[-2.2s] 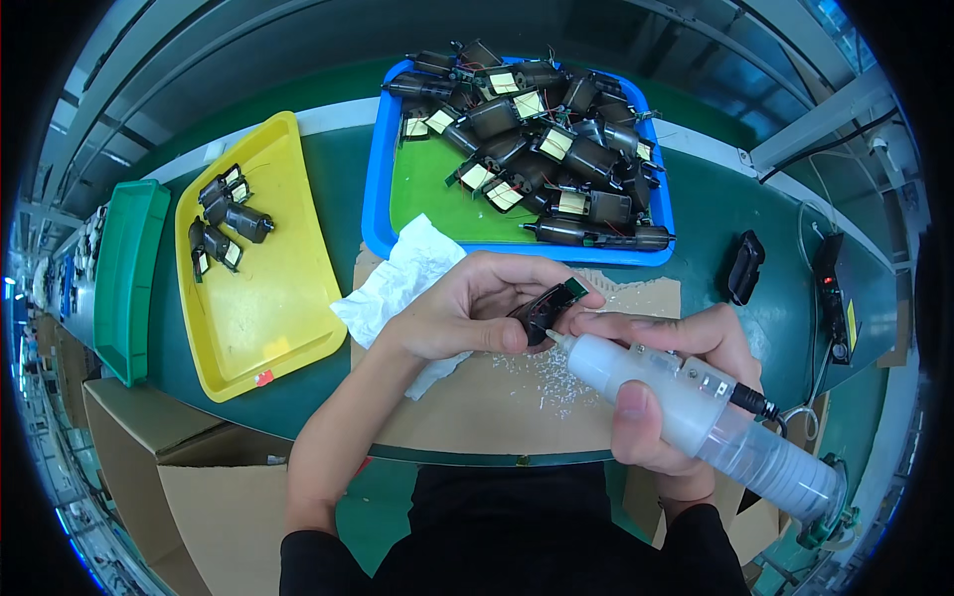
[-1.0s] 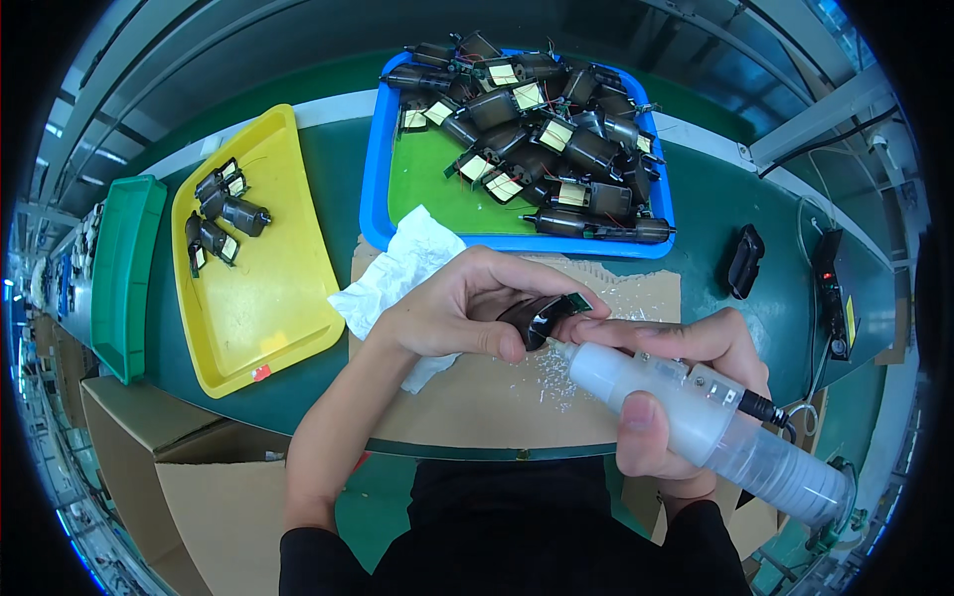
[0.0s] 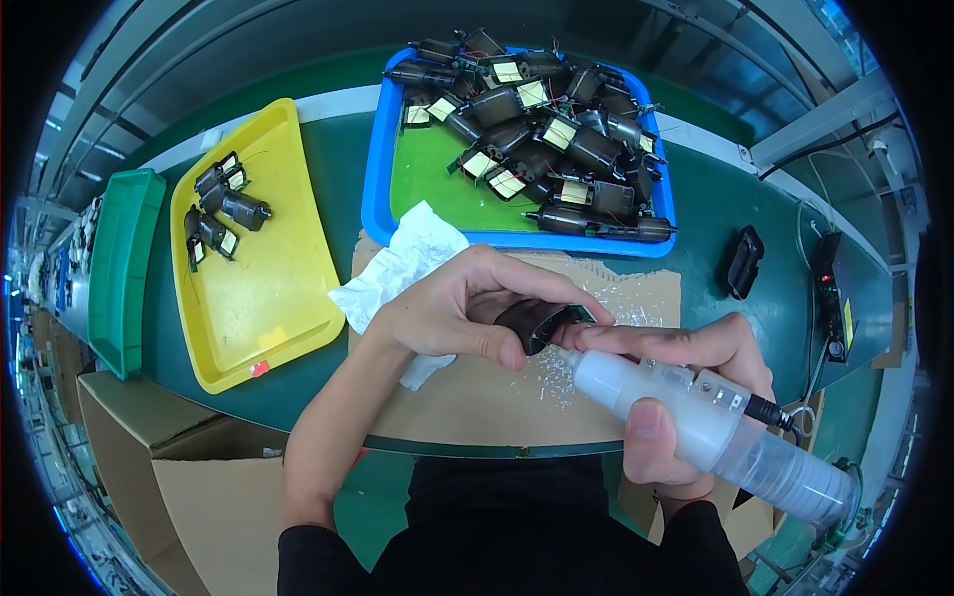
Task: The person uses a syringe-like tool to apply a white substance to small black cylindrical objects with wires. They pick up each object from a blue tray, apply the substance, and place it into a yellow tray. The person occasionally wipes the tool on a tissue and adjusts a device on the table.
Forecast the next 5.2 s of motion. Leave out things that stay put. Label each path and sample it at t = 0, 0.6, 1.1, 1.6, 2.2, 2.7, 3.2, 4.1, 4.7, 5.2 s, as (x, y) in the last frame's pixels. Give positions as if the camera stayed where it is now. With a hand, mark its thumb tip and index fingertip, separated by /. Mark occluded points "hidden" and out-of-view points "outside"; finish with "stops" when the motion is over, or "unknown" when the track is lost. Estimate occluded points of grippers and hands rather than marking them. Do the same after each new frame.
glue syringe dispenser: (704, 426) (703, 429) (724, 442) (728, 432) (751, 404) (794, 358) (704, 288) (629, 324) (583, 350) (596, 353)
black cylindrical part with wires: (537, 323) (536, 326) (412, 250) (244, 261) (244, 261) (244, 261) (244, 261) hidden hidden hidden
black cylindrical part with wires: (495, 148) (495, 148) (495, 148) (496, 138) (440, 174) (542, 253) (635, 316) (576, 352) (552, 376) (566, 381)
left hand: (516, 389)/(585, 308) (509, 392)/(584, 315) (433, 303)/(468, 225) (465, 156)/(452, 139) (410, 130)/(433, 132) (592, 218)/(571, 218) (685, 226)/(683, 231) (624, 255)/(628, 243) (603, 288)/(583, 230) (619, 301)/(597, 237)
right hand: (625, 408)/(670, 348) (616, 410)/(661, 349) (691, 449)/(709, 357) (672, 405)/(695, 350) (703, 367)/(725, 322) (820, 323)/(798, 258) (634, 525)/(651, 427) (817, 311)/(817, 324) stops

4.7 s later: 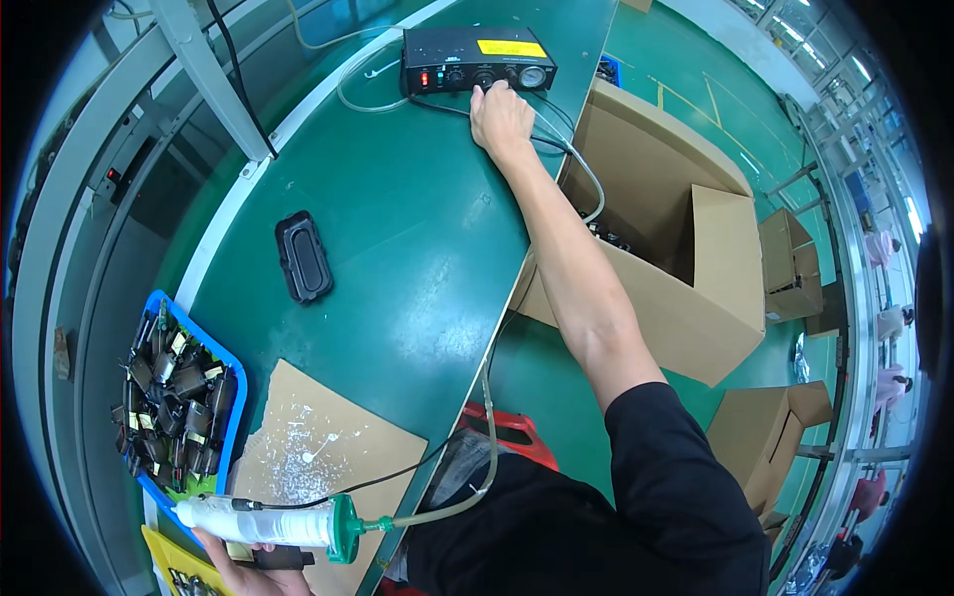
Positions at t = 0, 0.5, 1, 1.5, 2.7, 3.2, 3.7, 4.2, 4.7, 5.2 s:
glue syringe dispenser: (268, 524) (267, 524) (266, 535) (268, 539) (271, 539) (272, 540) (273, 541) stops
left hand: (198, 532)/(186, 497) (200, 534)/(187, 497) (194, 542)/(181, 501) (193, 542)/(178, 499) (194, 540)/(191, 502) (197, 543)/(173, 496) (198, 543)/(169, 496) (198, 537)/(170, 495) (200, 536)/(179, 494) (211, 549)/(188, 502)

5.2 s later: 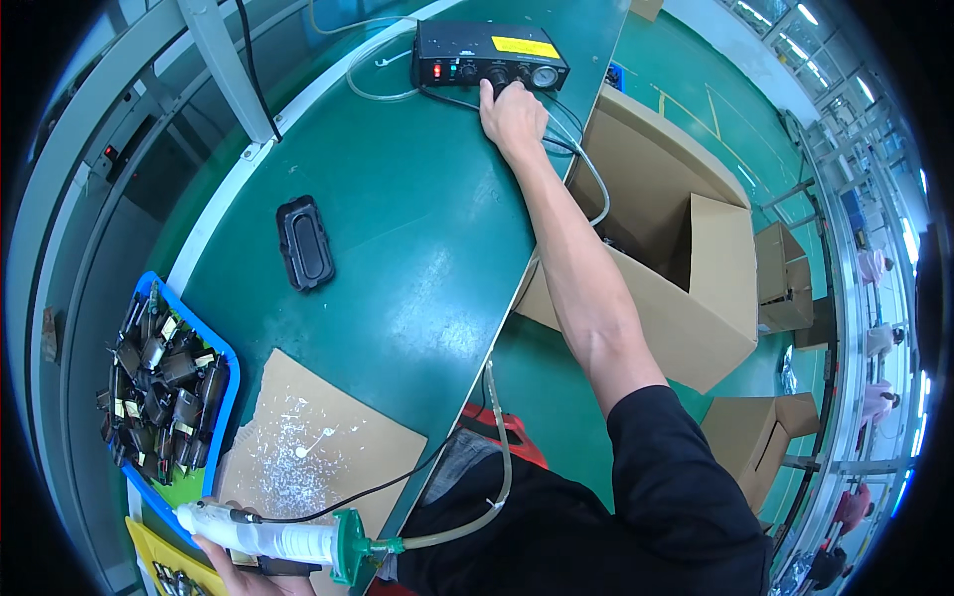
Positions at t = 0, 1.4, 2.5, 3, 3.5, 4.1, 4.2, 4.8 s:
glue syringe dispenser: (271, 538) (293, 444) outside (275, 550) (283, 583) outside stops
black cylindrical part with wires: (277, 565) outside outside (261, 584) outside outside outside outside
white tissue: hidden (217, 563) (256, 559) (244, 542) (221, 576) stops
left hand: (201, 542)/(176, 491) (283, 579)/(267, 566) (268, 589)/(236, 579) (274, 577)/(216, 575) outside outside/(263, 579) outside/(262, 582) outside/(263, 580)
right hand: (490, 85)/(514, 99) (260, 443)/(263, 417) outside/(257, 581) (257, 558)/(255, 508) (269, 591)/(256, 524) outside outside outside

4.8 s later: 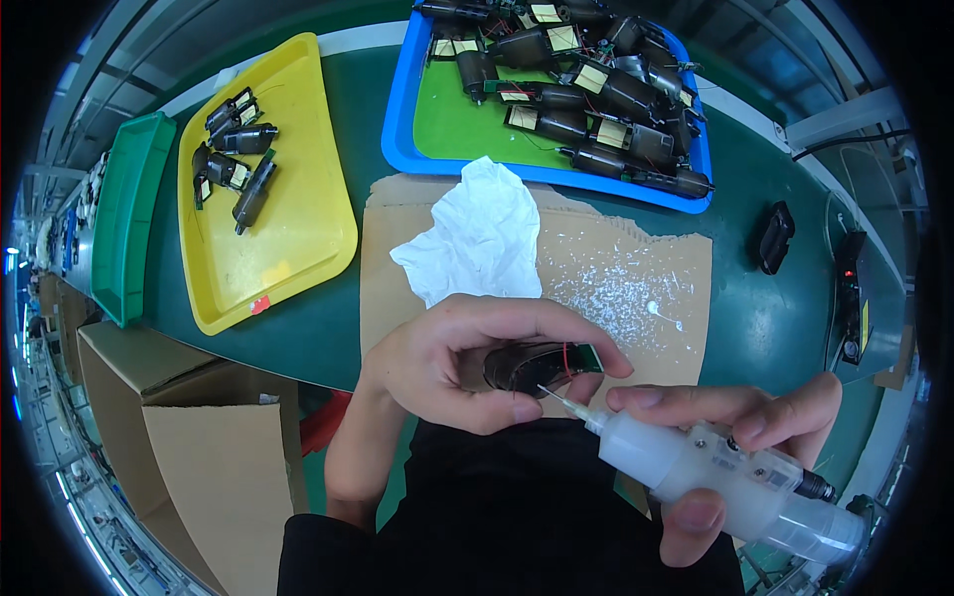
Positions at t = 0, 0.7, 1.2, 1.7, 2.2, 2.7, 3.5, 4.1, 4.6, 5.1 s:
glue syringe dispenser: (718, 484) (728, 446) (720, 452) (711, 452) (707, 454) (705, 454) (709, 462) (705, 460) (732, 429) (746, 416)
black cylindrical part with wires: (532, 367) (548, 331) (543, 332) (536, 334) (532, 335) (532, 335) (534, 339) (535, 338) (256, 196) (264, 214)
left hand: (546, 418)/(594, 357) (509, 341)/(592, 310) (487, 381)/(605, 309) (486, 389)/(602, 309) (482, 388)/(598, 315) (486, 384)/(596, 317) (483, 389)/(596, 326) (488, 383)/(597, 317) (282, 160)/(275, 119) (538, 107)/(539, 78)
right hand: (672, 517)/(760, 424) (714, 438)/(757, 367) (672, 468)/(752, 378) (645, 466)/(735, 377) (649, 462)/(733, 379) (657, 455)/(734, 378) (667, 452)/(739, 380) (666, 469)/(735, 389) (694, 417)/(733, 359) (699, 381)/(739, 342)

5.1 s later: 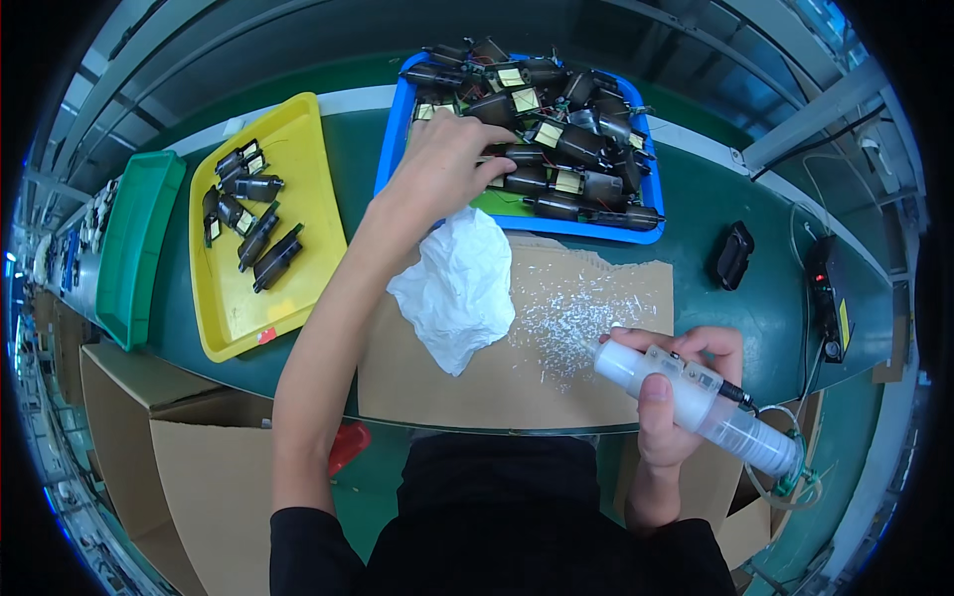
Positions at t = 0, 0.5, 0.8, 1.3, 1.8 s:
glue syringe dispenser: (695, 405) (707, 363) (724, 357) (704, 356) (700, 360)
black cylindrical part with wires: (519, 153) (420, 101) (489, 179) (533, 260) (539, 267)
left hand: (503, 163)/(504, 137) (375, 118)/(402, 82) (444, 142)/(526, 127) (496, 254)/(590, 241) (503, 273)/(592, 235)
right hand: (642, 378)/(682, 344) (656, 327)/(693, 298) (686, 323)/(727, 290) (669, 320)/(708, 286) (630, 331)/(699, 283)

